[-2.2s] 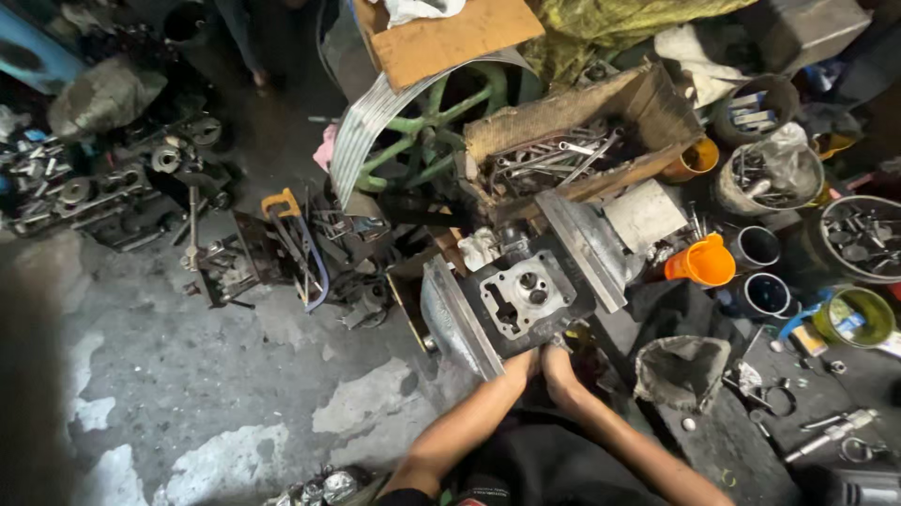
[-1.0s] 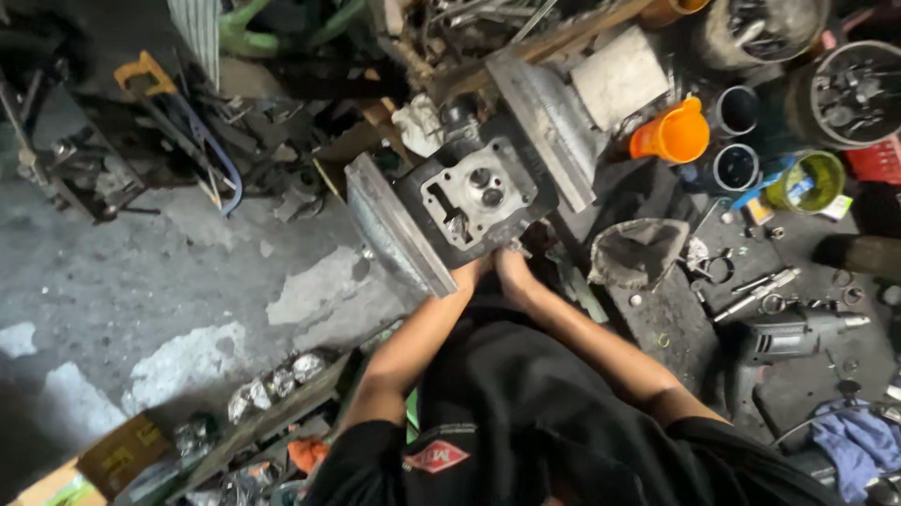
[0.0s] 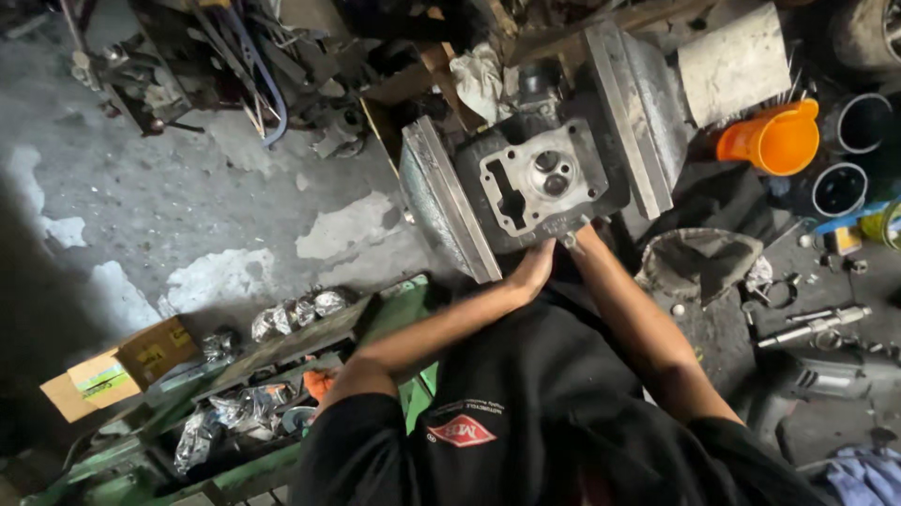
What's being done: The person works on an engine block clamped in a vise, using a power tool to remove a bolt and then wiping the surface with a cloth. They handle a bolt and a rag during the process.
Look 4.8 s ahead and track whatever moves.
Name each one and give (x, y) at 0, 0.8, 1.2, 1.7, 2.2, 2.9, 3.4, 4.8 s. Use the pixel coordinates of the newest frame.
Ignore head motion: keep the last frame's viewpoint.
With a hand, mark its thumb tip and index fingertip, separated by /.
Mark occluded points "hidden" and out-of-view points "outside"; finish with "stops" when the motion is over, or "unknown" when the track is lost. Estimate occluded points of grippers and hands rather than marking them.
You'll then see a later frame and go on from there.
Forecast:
steel engine valve: (555, 184) (548, 181) (544, 190) (534, 187) (529, 167) (519, 128) (519, 128) hidden
left hand: (547, 229)/(545, 216) (542, 231)/(540, 218) (542, 238)/(539, 223) (528, 214)/(520, 199) (493, 230)/(487, 202) (498, 367)/(521, 360) (499, 404)/(525, 395) (520, 235)/(523, 214)

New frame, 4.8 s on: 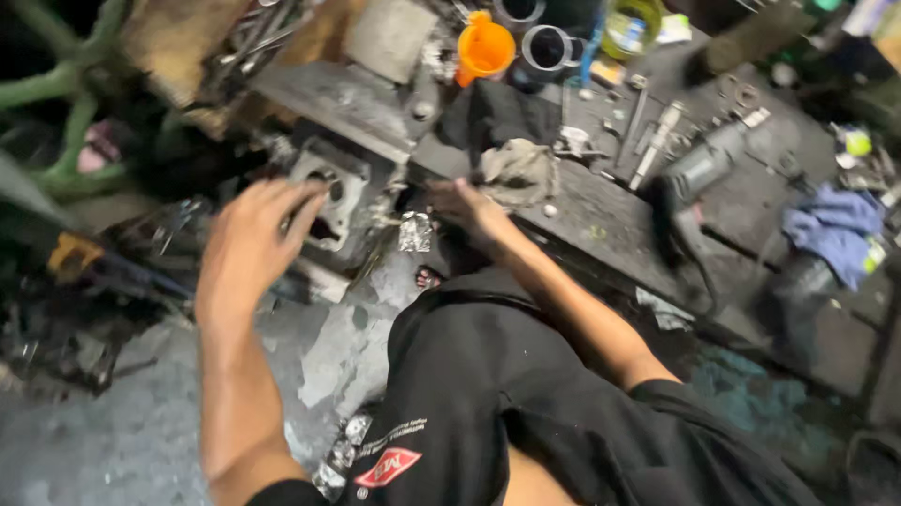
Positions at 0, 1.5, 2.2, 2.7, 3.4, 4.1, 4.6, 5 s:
steel engine valve: hidden (139, 409) (452, 305) (516, 295) (581, 263) (620, 247) (582, 215) (630, 233)
black and beige rag bundle: (504, 143) (517, 154) (642, 303) (705, 256) (596, 236) (598, 208) (633, 183) (589, 206)
left hand: (319, 204)/(316, 189) (89, 291)/(68, 272) (475, 322)/(486, 291) (508, 291)/(511, 271) (562, 255)/(564, 242) (594, 243)/(590, 238) (573, 219)/(562, 203) (592, 242)/(588, 235)
right hand: (463, 178)/(439, 182) (546, 174)/(541, 155) (603, 258)/(615, 237) (675, 257)/(659, 214) (628, 271)/(645, 238) (628, 226)/(609, 209) (648, 178)/(621, 164) (595, 224)/(575, 211)

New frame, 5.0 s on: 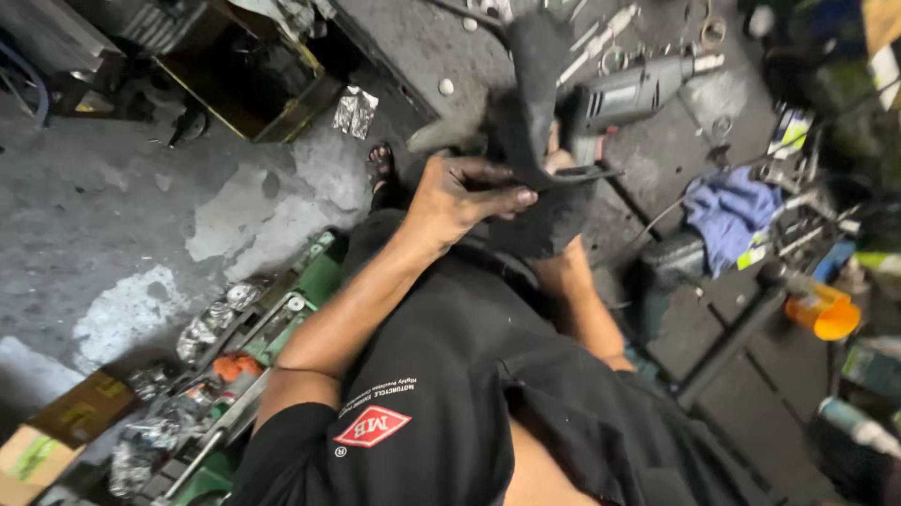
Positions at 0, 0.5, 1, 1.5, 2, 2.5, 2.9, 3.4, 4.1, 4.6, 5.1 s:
steel engine valve: (577, 176) (571, 176) (688, 113) (594, 148) (752, 137) (521, 238) (522, 267) (523, 311) (560, 281) (544, 259) (541, 208)
black and beige rag bundle: (532, 148) (553, 181) (591, 157) (572, 184) (634, 181) (515, 192) (544, 192) (508, 148) (513, 163) (518, 177) (528, 166)
left hand: (526, 198)/(524, 183) (530, 195)/(531, 158) (498, 249)/(505, 216) (508, 238)/(493, 179) (498, 284)/(517, 259) (527, 250)/(516, 248) (514, 286)/(536, 264) (529, 301)/(524, 293) (511, 359)/(536, 337) (525, 280)/(529, 289) (530, 245)/(557, 252)
right hand: (540, 160)/(520, 137) (564, 163)/(545, 133) (664, 117)/(633, 94) (595, 138)/(606, 107) (677, 155)/(664, 138) (520, 221)/(539, 203) (570, 184)/(547, 184) (506, 255)/(512, 240) (580, 192)/(542, 173) (573, 218)/(558, 200) (551, 203)/(537, 204)

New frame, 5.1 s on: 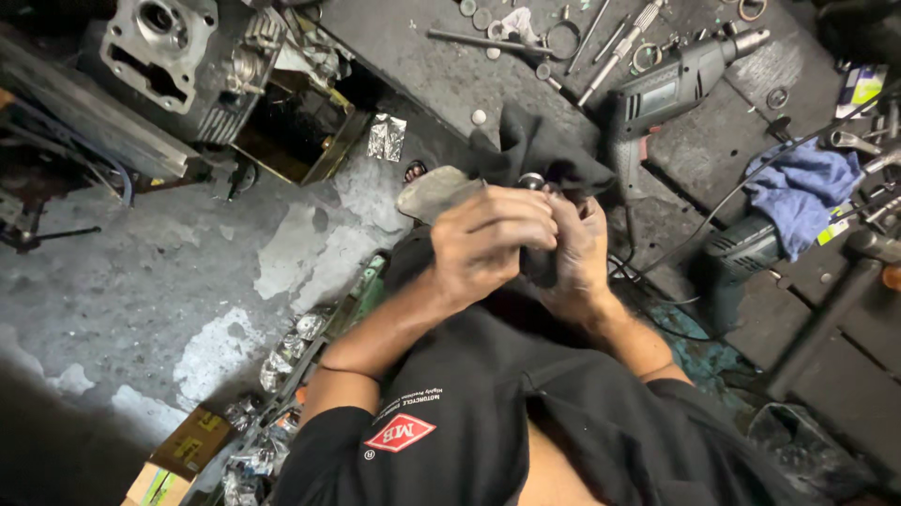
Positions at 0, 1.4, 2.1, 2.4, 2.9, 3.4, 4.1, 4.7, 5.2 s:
steel engine valve: (532, 190) hidden hidden hidden hidden hidden hidden (360, 215) hidden
black and beige rag bundle: (528, 157) (535, 209) (195, 53) (257, 78) (266, 125) (323, 171) (356, 234) (361, 214) (354, 223)
left hand: (528, 228)/(548, 229) (508, 184)/(503, 189) (383, 155)/(409, 138) (378, 157)/(409, 161) (368, 160)/(403, 156) (366, 156)/(394, 148) (338, 219)/(336, 192) (343, 223)/(329, 226) (350, 225)/(353, 207)
right hand: (555, 191)/(542, 194) (585, 247)/(603, 224) (211, 122)/(181, 54) (266, 99)/(257, 69) (259, 100)/(217, 94) (295, 130)/(281, 101) (324, 220)/(323, 212) (400, 201)/(390, 191) (387, 225)/(388, 214)

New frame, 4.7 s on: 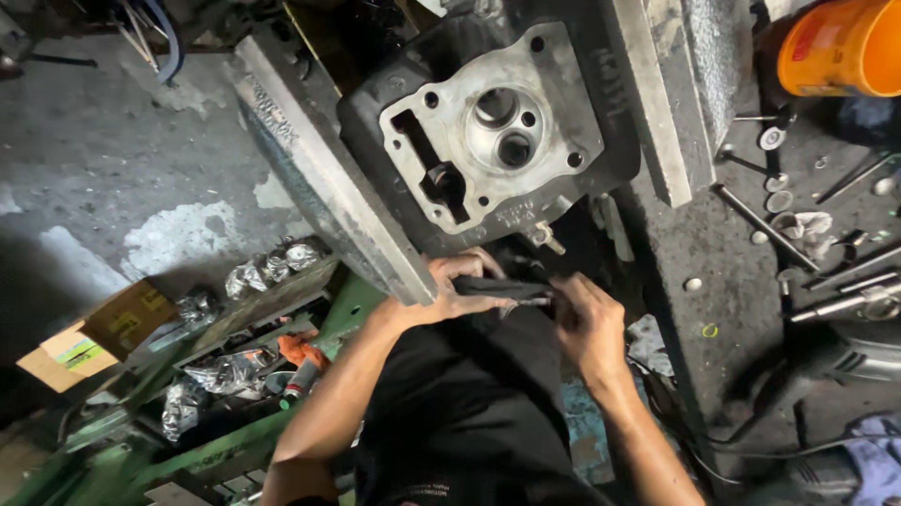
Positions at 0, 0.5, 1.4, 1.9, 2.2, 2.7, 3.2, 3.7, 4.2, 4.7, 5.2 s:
steel engine valve: (518, 302) hidden hidden hidden hidden hidden hidden hidden hidden (399, 359) (299, 190)
black and beige rag bundle: (514, 292) (503, 331) (580, 236) (624, 299) (595, 208) (622, 183) (567, 160) (432, 290) (489, 270) (879, 321) outside
left hand: (495, 304)/(472, 289) (503, 310)/(510, 283) (532, 286)/(545, 246) (501, 280)/(527, 256) (530, 279)/(565, 255) (565, 315)/(603, 288) (559, 318)/(586, 275) (518, 281)/(534, 258) (508, 305)/(546, 311) (431, 365)/(431, 329) (329, 176)/(292, 159)
right hand: (561, 297)/(555, 280) (567, 364)/(571, 348) (533, 281)/(576, 271) (540, 277)/(554, 247) (530, 241)/(498, 138) (568, 231)/(569, 180) (492, 173)/(501, 104) (468, 330)/(455, 264) (508, 324)/(529, 290) (885, 368)/outside outside

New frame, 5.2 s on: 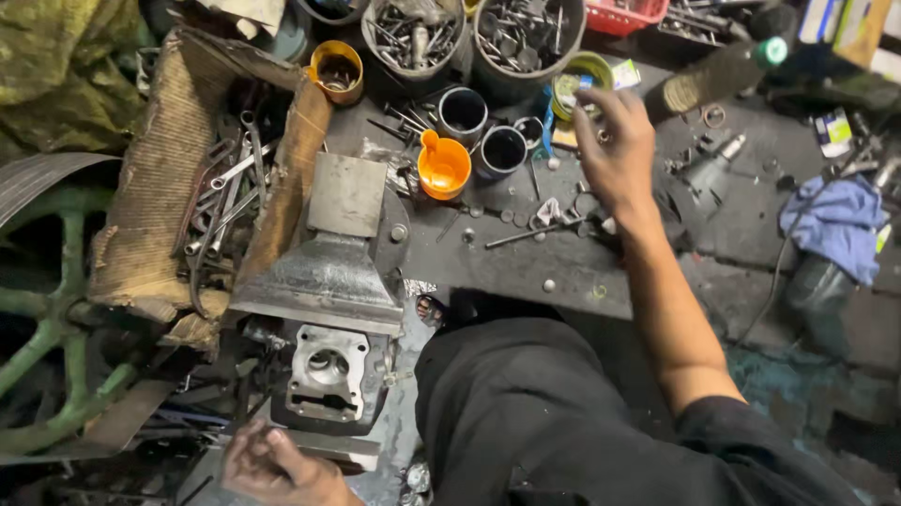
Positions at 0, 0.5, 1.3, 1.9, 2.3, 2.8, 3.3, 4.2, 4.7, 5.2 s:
steel engine valve: (263, 453) (310, 472) (461, 356) (347, 350) (363, 345) (365, 341) (355, 354) (363, 355) stops
left hand: (271, 433)/(253, 441) (321, 436)/(304, 428) (469, 371)/(460, 382) (470, 443)/(468, 430) (443, 397)/(432, 375) (410, 413)/(398, 369) (415, 389)/(391, 358) (408, 368)/(409, 350) (405, 378)/(406, 359) (405, 395)/(411, 375)
right hand: (580, 120)/(584, 101) (535, 161)/(555, 155) (489, 340)/(462, 315) (346, 350)/(338, 343) (358, 350)/(354, 342) (356, 340)/(350, 335) (379, 365)/(342, 363) (403, 310)/(382, 323) (447, 315)/(440, 305) (413, 335)/(409, 336)

